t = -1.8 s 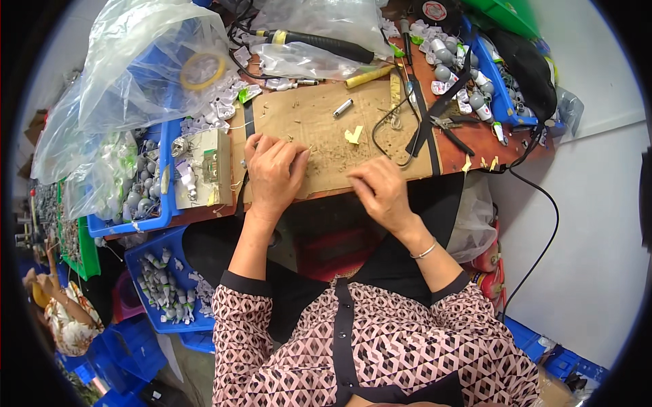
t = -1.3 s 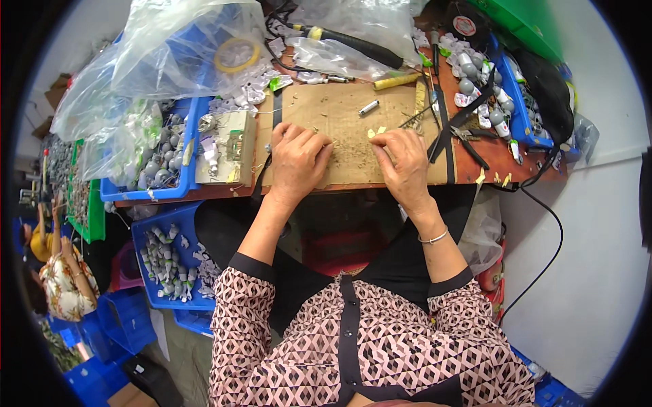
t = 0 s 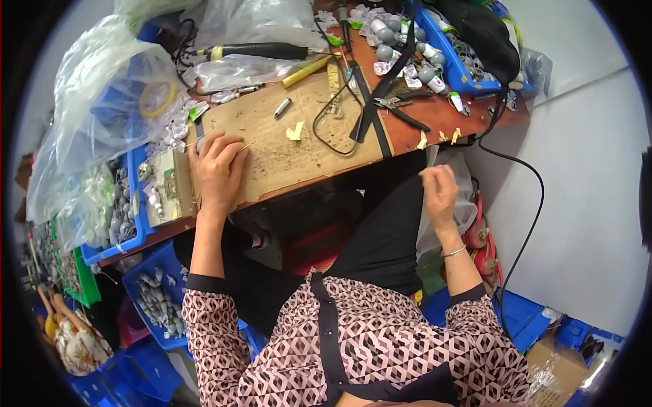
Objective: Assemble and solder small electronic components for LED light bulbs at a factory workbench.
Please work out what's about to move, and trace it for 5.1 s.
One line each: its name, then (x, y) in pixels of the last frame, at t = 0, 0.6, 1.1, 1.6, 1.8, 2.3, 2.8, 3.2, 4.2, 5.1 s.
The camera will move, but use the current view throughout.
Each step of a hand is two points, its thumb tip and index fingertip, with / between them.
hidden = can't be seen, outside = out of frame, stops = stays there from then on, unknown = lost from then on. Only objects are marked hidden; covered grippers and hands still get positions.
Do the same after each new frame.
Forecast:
left hand: (243, 151)/(241, 147) (236, 154)/(236, 149) (232, 155)/(230, 152) (240, 154)/(239, 150) (235, 159)/(232, 155) (240, 156)/(236, 153) (246, 150)/(241, 147) (233, 157)/(231, 154) (232, 158)/(230, 154) (250, 151)/(247, 150)
right hand: (425, 171)/(424, 175) (490, 175)/(483, 177) (537, 84)/(536, 76) (535, 77)/(536, 79) (524, 73)/(526, 75) (528, 74)/(530, 73) (534, 82)/(536, 81) (531, 81)/(532, 80) (526, 79)/(523, 75) (524, 76)/(523, 73)

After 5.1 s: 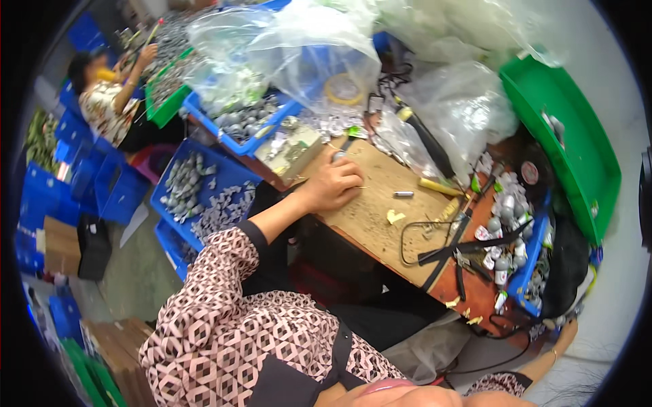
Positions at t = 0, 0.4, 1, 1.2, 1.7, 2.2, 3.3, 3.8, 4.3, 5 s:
black-handled cutting pliers: (463, 269) (463, 269) (463, 269) (463, 269) (463, 269) (463, 269) (463, 269) (463, 269) (475, 267) (399, 216)
gray and white bulb with thin wire leads: (339, 158) (342, 158) (342, 158) (342, 157) (345, 161) (339, 157) (346, 170) stops
left hand: (358, 191)/(358, 189) (362, 191)/(361, 190) (363, 191)/(361, 190) (363, 190)/(360, 190) (364, 195)/(363, 192) (359, 189)/(357, 185) (375, 232)/(380, 227) (366, 200)/(366, 199) (374, 208)/(384, 202) (379, 221)/(394, 208)
right hand: (568, 320)/(570, 318) (570, 321)/(568, 317) (569, 304)/(568, 303) (572, 299)/(571, 299) (567, 320)/(568, 320) (566, 338)/(566, 340) (395, 249)/(388, 248) (440, 263)/(457, 255) (463, 269)/(479, 257) (383, 217)/(393, 209)

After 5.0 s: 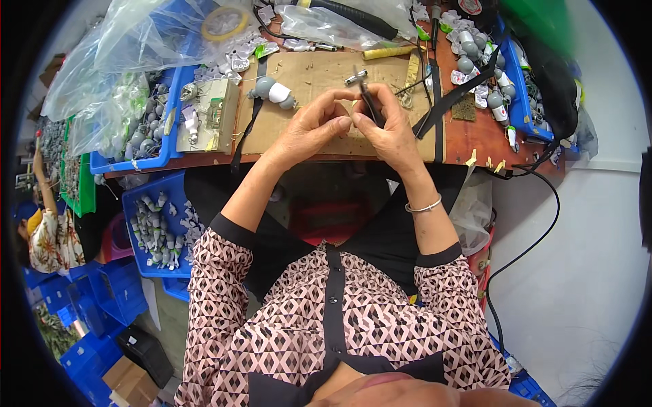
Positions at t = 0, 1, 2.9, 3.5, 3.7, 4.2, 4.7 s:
black-handled cutting pliers: (369, 103) (381, 154) (374, 152) stops
left hand: (350, 120)/(356, 99) (354, 123)/(350, 123) stops
right hand: (351, 114)/(357, 99) (377, 163)/(376, 159) (368, 160)/(369, 156) stops

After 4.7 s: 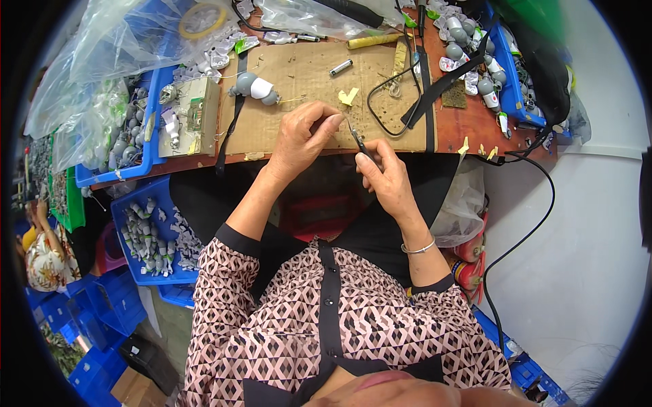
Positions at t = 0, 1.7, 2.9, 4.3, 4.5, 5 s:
black-handled cutting pliers: (361, 144) (360, 144) (475, 120) stops
right hand: (357, 155)/(360, 152) (354, 154)/(358, 150) (463, 119)/(479, 114) (344, 107)/(344, 111) (341, 111)/(347, 112) (349, 120)/(352, 110)

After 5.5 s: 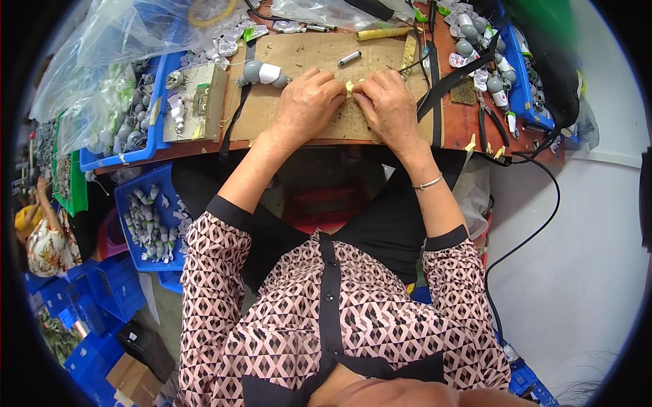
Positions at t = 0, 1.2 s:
left hand: (341, 98)/(337, 93) (323, 74)/(321, 72)

